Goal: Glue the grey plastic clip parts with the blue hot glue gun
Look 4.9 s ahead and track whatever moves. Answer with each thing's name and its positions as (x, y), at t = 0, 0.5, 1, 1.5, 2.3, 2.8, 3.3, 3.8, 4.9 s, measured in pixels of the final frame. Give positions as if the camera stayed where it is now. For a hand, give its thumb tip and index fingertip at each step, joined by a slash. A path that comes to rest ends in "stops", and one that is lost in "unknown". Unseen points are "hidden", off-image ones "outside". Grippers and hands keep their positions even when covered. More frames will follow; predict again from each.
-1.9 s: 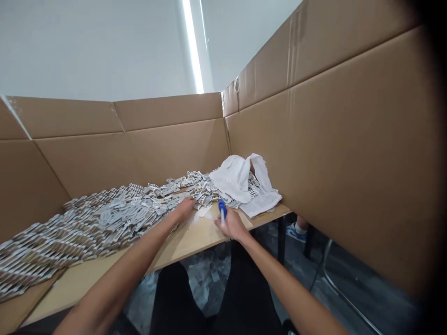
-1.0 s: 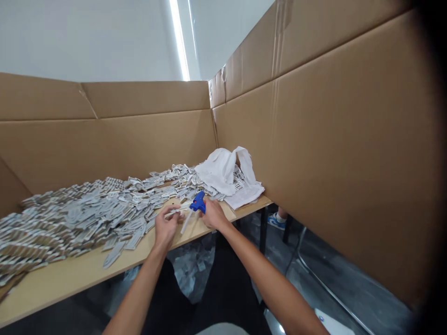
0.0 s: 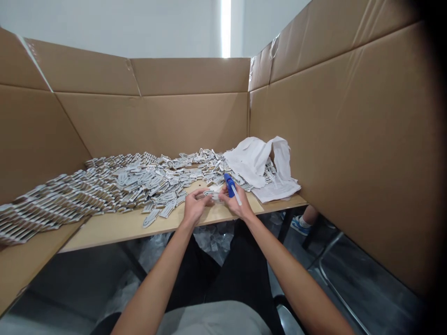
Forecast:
blue hot glue gun: (230, 184) (231, 182) (230, 183) (230, 183) (226, 187) (224, 186) (221, 189) (220, 188) (228, 185)
grey plastic clip part: (210, 194) (217, 201) (215, 199) (208, 195) (209, 197) (203, 192) (201, 191) (201, 191) (198, 192)
left hand: (215, 195)/(210, 191) (220, 197)/(218, 198) (218, 194)/(215, 196) (216, 195)/(210, 193) (219, 197)/(211, 193) (207, 189)/(204, 190) (212, 193)/(205, 192) (211, 194)/(206, 192) (206, 191)/(199, 192)
right hand: (219, 194)/(223, 189) (216, 194)/(222, 190) (220, 192)/(223, 192) (220, 192)/(224, 191) (221, 195)/(223, 193) (217, 191)/(218, 193) (216, 193)/(220, 204) (215, 194)/(220, 208) (223, 189)/(224, 199)

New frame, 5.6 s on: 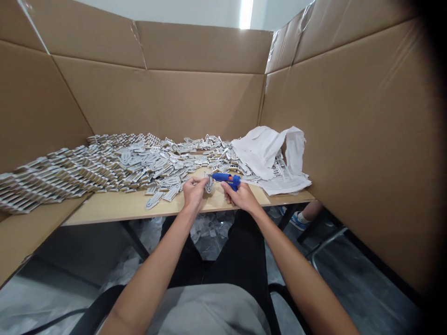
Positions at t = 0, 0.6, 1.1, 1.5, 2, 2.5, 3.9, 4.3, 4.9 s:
blue hot glue gun: (227, 179) (227, 178) (226, 179) (226, 181) (232, 175) (234, 174) (228, 179) (229, 180) (237, 171)
grey plastic clip part: hidden hidden hidden hidden hidden hidden (209, 170) (209, 180) (208, 184)
left hand: (209, 178)/(204, 182) (209, 179)/(204, 184) (209, 179)/(204, 184) (210, 181)/(205, 185) (209, 181)/(206, 185) (186, 146)/(182, 146) (210, 173)/(215, 171) (216, 178)/(212, 176) (213, 186)/(212, 182)
right hand: (222, 182)/(226, 195) (221, 183)/(226, 198) (220, 184)/(227, 198) (219, 186)/(223, 195) (225, 179)/(228, 191) (228, 175)/(228, 189) (225, 191)/(224, 186) (224, 190)/(224, 184) (226, 183)/(231, 182)

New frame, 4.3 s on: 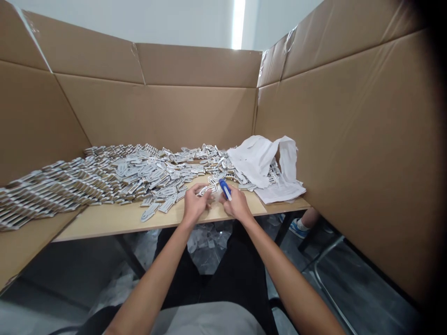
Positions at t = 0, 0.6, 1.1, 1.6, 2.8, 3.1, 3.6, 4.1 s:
blue hot glue gun: (226, 189) (233, 180) (228, 182) (229, 182) (219, 188) (219, 188) (218, 189) (210, 195)
grey plastic clip part: (206, 190) (205, 193) (212, 197) (210, 192) (200, 191) stops
left hand: (213, 188)/(209, 185) (209, 196)/(209, 191) (216, 198)/(210, 192) (218, 196)/(214, 189) (210, 194)/(201, 186) (211, 193)/(202, 186) (209, 194)/(201, 186) (208, 191)/(198, 188)
right hand: (221, 200)/(221, 193) (223, 192)/(228, 191) (216, 196)/(222, 194) (217, 195)/(222, 193) (215, 191)/(220, 204) (215, 191)/(221, 206) (213, 193)/(219, 205) (209, 200)/(213, 199)

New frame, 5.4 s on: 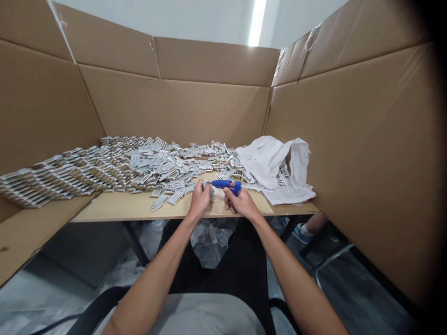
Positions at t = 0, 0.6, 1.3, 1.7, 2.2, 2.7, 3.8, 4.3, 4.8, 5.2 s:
blue hot glue gun: (228, 185) (227, 186) (240, 180) (240, 179) (244, 182) (234, 183) (245, 176) (242, 178) stops
grey plastic clip part: hidden hidden hidden hidden hidden (206, 174) (219, 184) (225, 188) stops
left hand: (210, 186)/(210, 187) (209, 186)/(209, 187) (207, 184)/(207, 187) (171, 145)/(168, 143) (228, 179)/(224, 172) (207, 175)/(209, 177) (225, 187)/(220, 187) (226, 189)/(225, 188) (228, 192)/(226, 186) (232, 191)/(230, 188)
right hand: (223, 188)/(226, 202) (222, 189)/(226, 204) (235, 181)/(233, 192) (235, 179)/(233, 190) (234, 187)/(234, 189) (227, 195)/(231, 190) (230, 187)/(237, 184) (226, 189)/(235, 186) stops

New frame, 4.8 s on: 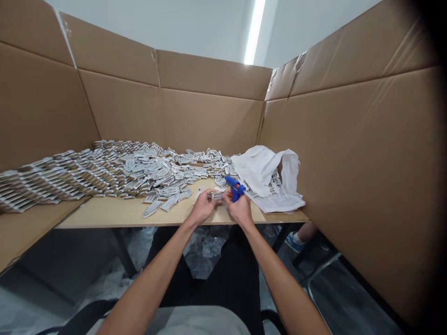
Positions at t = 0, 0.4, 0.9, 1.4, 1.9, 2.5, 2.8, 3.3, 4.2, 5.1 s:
blue hot glue gun: (235, 186) (234, 187) (236, 187) (224, 190) (224, 190) (224, 190) (221, 195) (228, 189) (226, 189) (222, 192)
grey plastic clip part: (217, 195) (218, 195) (217, 197) (206, 191) stops
left hand: (223, 199)/(221, 193) (226, 198)/(224, 195) (226, 198)/(219, 199) (214, 193)/(208, 189) (215, 194)/(207, 189) (215, 193)/(206, 189) (214, 193)/(206, 188) (211, 188)/(207, 192) stops
right hand: (223, 194)/(227, 193) (223, 194)/(226, 193) (223, 193)/(229, 191) (221, 191)/(222, 204) (220, 191)/(223, 206) (220, 191)/(224, 209) (215, 198)/(216, 200) (225, 189)/(224, 200) (222, 190)/(223, 204) (217, 195)/(217, 204)

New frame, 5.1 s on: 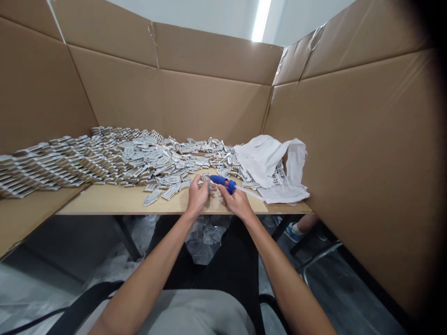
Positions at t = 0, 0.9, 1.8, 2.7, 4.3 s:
blue hot glue gun: (223, 182) (236, 178) hidden (239, 179) (244, 178)
left hand: (212, 179)/(207, 182) (203, 177)/(203, 184) (195, 174)/(197, 170) (197, 163)/(196, 163) (223, 176)/(224, 178)
right hand: (219, 186)/(219, 195) (231, 178)/(229, 190) unknown

